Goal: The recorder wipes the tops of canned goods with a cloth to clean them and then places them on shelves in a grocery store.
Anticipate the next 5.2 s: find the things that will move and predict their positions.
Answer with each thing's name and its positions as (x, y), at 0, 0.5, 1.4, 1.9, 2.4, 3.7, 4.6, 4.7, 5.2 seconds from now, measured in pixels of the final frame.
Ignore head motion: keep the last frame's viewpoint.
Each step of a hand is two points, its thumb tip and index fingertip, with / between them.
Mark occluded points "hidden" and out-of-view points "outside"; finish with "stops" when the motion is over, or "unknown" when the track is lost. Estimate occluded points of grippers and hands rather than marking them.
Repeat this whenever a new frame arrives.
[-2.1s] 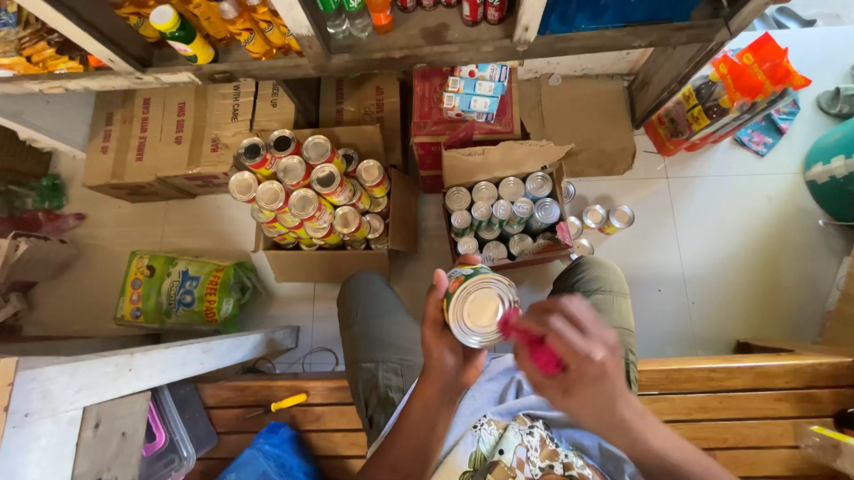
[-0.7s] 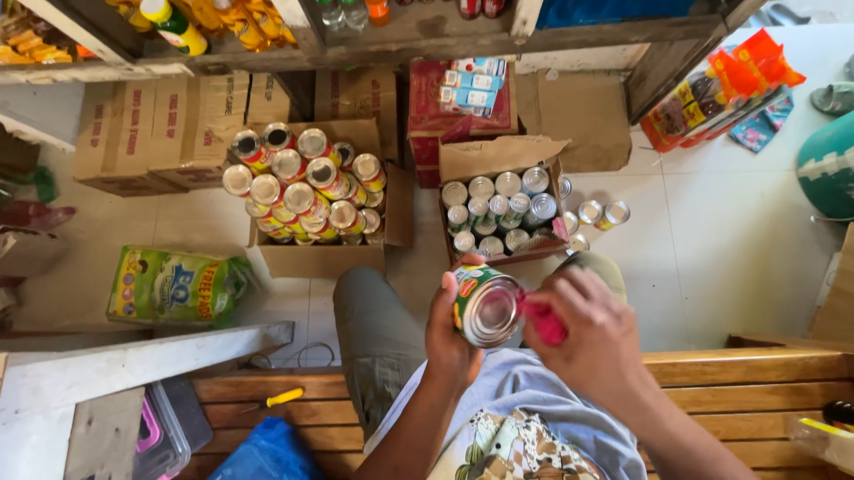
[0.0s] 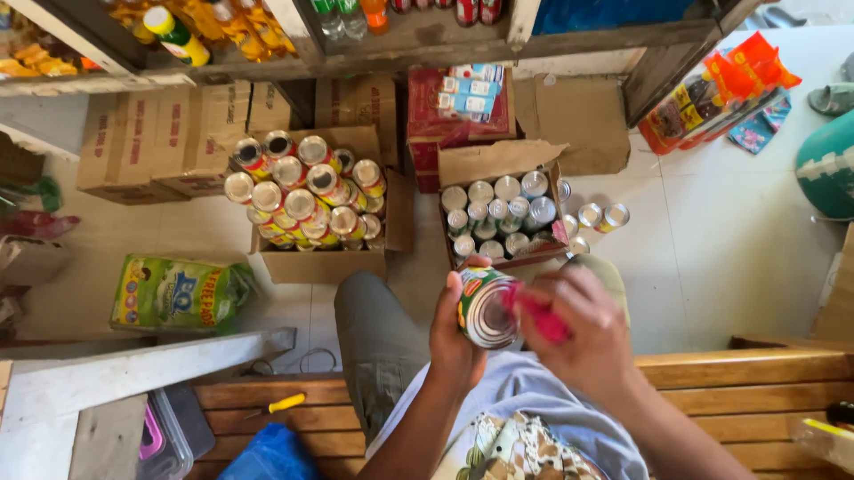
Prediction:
pink cloth: (540, 316) (519, 341) (505, 354) (531, 322) (512, 364) (587, 309) (518, 343) (538, 314) (542, 304)
left hand: (449, 276)/(485, 263) (458, 274)/(496, 266) (461, 274)/(491, 265) (471, 282)/(500, 271) (445, 281)/(480, 269) (500, 348)/(438, 243) (474, 312)/(471, 278) (469, 312)/(472, 276) (481, 316)/(473, 277)
right hand: (519, 310)/(528, 291) (506, 344)/(507, 326) (491, 352)/(487, 326) (511, 309)/(519, 293) (495, 365)/(500, 343) (575, 288)/(578, 274) (491, 334)/(505, 324) (517, 299)/(526, 291) (523, 281)/(528, 275)

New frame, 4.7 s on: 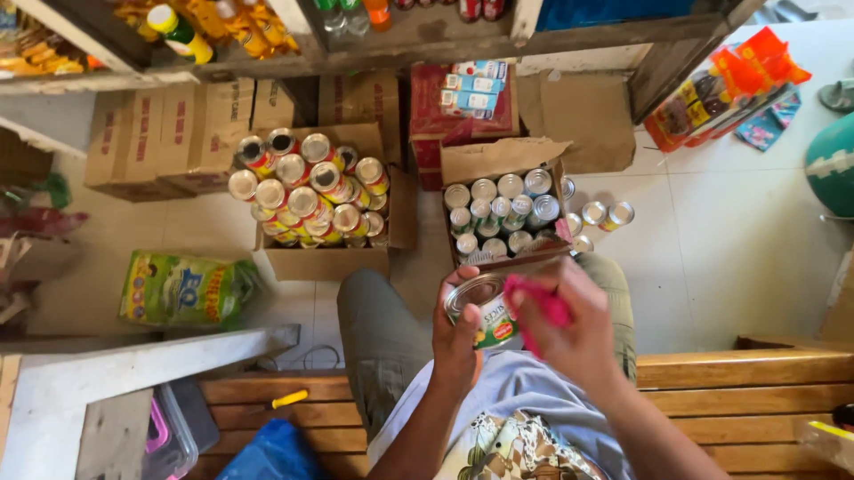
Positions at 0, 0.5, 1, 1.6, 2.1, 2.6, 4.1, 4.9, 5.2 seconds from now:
left hand: (469, 310)/(472, 274) (481, 313)/(473, 274) (476, 322)/(472, 280) (446, 306)/(471, 278) (446, 309)/(481, 279) (441, 297)/(482, 274) (440, 317)/(476, 281) (461, 307)/(474, 278) (458, 308)/(466, 277)
right hand: (517, 296)/(526, 288) (523, 279)/(528, 273) (516, 283)/(519, 276) (517, 295)/(524, 291) (517, 314)/(521, 302) (525, 296)/(527, 290) (512, 312)/(519, 304) (508, 292)/(514, 283) (504, 312)/(510, 294)

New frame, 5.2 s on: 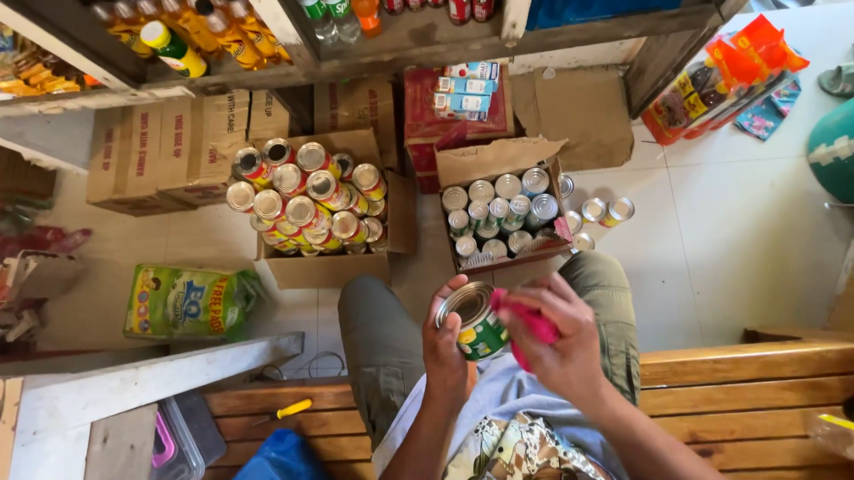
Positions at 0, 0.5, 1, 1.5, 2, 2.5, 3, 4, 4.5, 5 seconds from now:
short green-labeled Del Monte can: (475, 321) (478, 307) (478, 304) (487, 311) (475, 306) (478, 309) (481, 298) (479, 303) stops
pink cloth: (527, 327) (536, 317) (535, 308) (542, 304) (528, 306) (533, 306) (497, 356) (519, 330) (516, 336) (534, 318)
left hand: (455, 313)/(463, 281) (441, 298)/(456, 262) (447, 312)/(463, 264) (449, 327)/(474, 269) (457, 302)/(464, 270) (455, 310)/(466, 270) (457, 304)/(468, 270) (466, 307)/(471, 270) (459, 305)/(465, 268) (444, 305)/(468, 266)
right hand: (500, 315)/(506, 298) (514, 299)/(519, 284) (515, 286)/(520, 280) (524, 278)/(523, 272) (506, 291)/(511, 280) (510, 288)/(518, 280) (471, 349)/(477, 331) (491, 325)/(498, 308) (496, 328)/(494, 316) (514, 295)/(520, 286)

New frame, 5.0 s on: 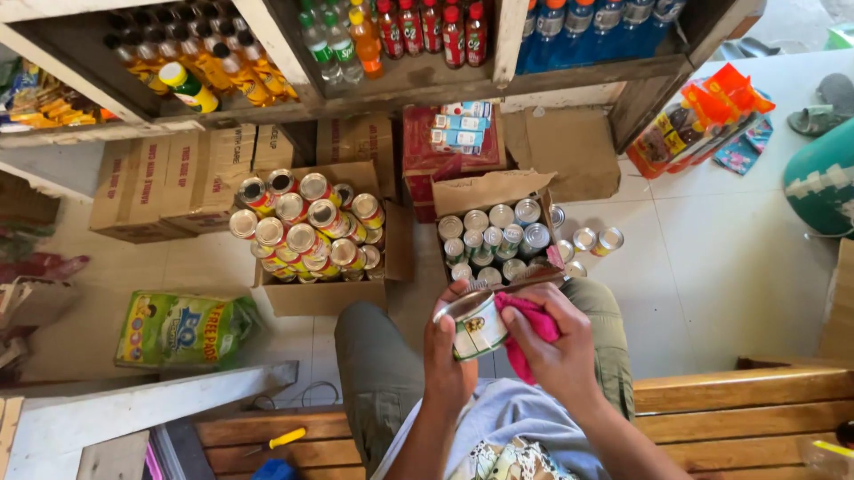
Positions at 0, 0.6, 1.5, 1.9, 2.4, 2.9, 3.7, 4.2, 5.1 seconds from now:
left hand: (441, 321)/(463, 285) (441, 314)/(454, 281) (450, 319)/(465, 291) (450, 321)/(466, 291) (438, 308)/(459, 289) (444, 302)/(457, 281) (430, 296)/(454, 282) (434, 300)/(451, 289) (426, 306)/(457, 277)
right hand: (507, 310)/(513, 302) (496, 336)/(500, 324) (507, 299)/(511, 289) (501, 294)/(505, 287) (498, 304)/(503, 296) (497, 310)/(503, 301) (511, 301)/(512, 296) (498, 307)/(502, 297) (507, 298)/(503, 297)

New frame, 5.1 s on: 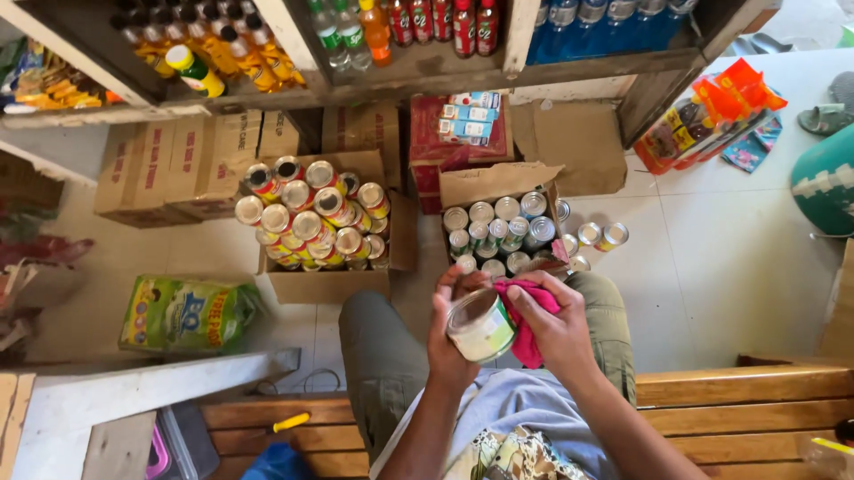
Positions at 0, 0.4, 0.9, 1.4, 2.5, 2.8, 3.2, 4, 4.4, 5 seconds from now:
pink cloth: (528, 319) (525, 318) (523, 319) (526, 312) (516, 315) (512, 323) (517, 313) (519, 313) (518, 304) (527, 305)
left hand: (431, 297)/(461, 269) (423, 293)/(464, 279) (443, 292)/(464, 286) (442, 293)/(461, 288) (434, 302)/(453, 292) (437, 303)/(454, 295) (445, 307)/(458, 292) (456, 306)/(460, 293) (456, 304)/(459, 293) (431, 298)/(474, 297)
right hand: (511, 290)/(507, 289) (510, 292)/(506, 290) (503, 305)/(504, 294) (507, 291)/(512, 285) (499, 298)/(505, 292) (493, 308)/(500, 302) (499, 297)/(506, 290) (504, 287)/(509, 285) (506, 277)/(509, 276) (521, 269)/(518, 274)

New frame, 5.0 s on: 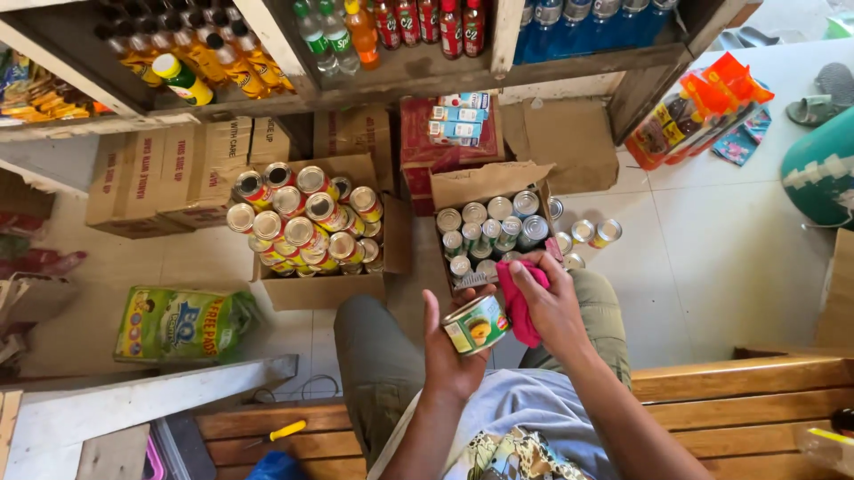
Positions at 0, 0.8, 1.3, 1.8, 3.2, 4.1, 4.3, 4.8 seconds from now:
pink cloth: (522, 300) (503, 344) (499, 345) (496, 341) (516, 321) (498, 341) (515, 317) (513, 320)
left hand: (425, 295)/(469, 293) (440, 296)/(462, 285) (434, 296)/(453, 292) (435, 297)/(448, 295) (443, 298)/(457, 293) (442, 293)/(461, 288) (435, 293)/(455, 288) (433, 293)/(453, 289)
right hand: (514, 264)/(512, 269) (484, 328)/(486, 318) (479, 332)/(480, 323) (476, 330)/(482, 321) (500, 296)/(503, 293) (473, 339)/(481, 321) (497, 293)/(499, 288) (496, 297)/(500, 295)

